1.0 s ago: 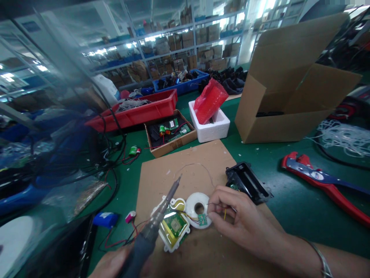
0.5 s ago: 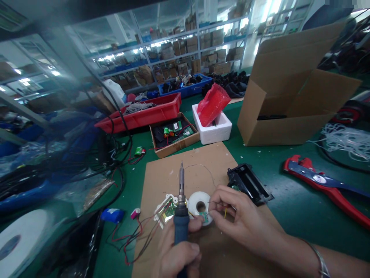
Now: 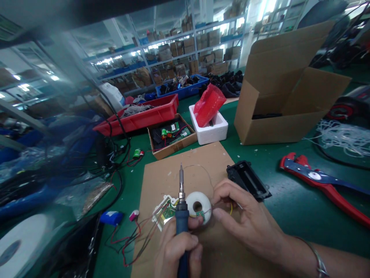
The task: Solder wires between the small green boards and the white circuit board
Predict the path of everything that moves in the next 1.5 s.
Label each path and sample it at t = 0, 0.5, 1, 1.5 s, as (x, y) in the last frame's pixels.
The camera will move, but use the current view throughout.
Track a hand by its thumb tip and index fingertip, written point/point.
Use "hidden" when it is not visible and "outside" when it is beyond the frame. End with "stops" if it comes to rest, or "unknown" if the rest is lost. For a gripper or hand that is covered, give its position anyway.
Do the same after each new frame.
thin yellow and black wires: (230, 208) (224, 209) (220, 209) (220, 213)
left hand: (194, 240)/(197, 242) (195, 242)/(201, 234) (197, 243)/(204, 243) (193, 239)/(202, 245)
right hand: (216, 207)/(215, 208) (212, 209)/(212, 215) stops

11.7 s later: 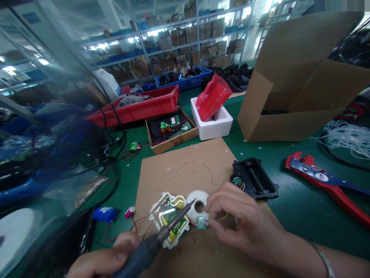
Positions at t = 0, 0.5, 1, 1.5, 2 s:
blue-handled soldering iron: hidden (185, 213) (191, 210) stops
small green circuit board: (202, 223) (202, 223) (207, 219) (208, 219) (208, 217)

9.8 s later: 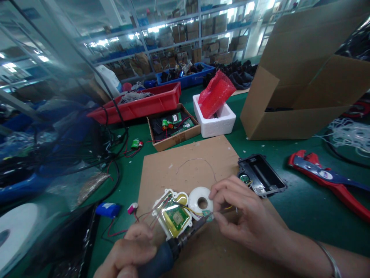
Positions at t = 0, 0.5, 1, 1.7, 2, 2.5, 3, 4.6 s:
blue-handled soldering iron: (165, 255) (167, 235) (170, 215) (193, 215) stops
right hand: (220, 211)/(218, 215) (220, 211)/(217, 216) (220, 212)/(217, 215) (226, 209)/(224, 209) (234, 212)/(227, 213) (222, 214)/(224, 220) (220, 207)/(219, 213) (221, 208)/(220, 213)

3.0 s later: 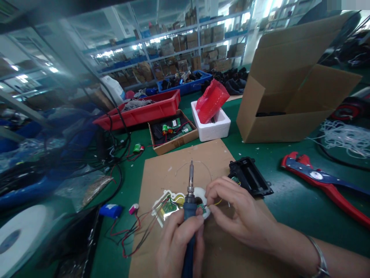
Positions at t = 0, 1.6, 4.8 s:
left hand: (196, 226)/(203, 216) (197, 237)/(200, 215) unknown

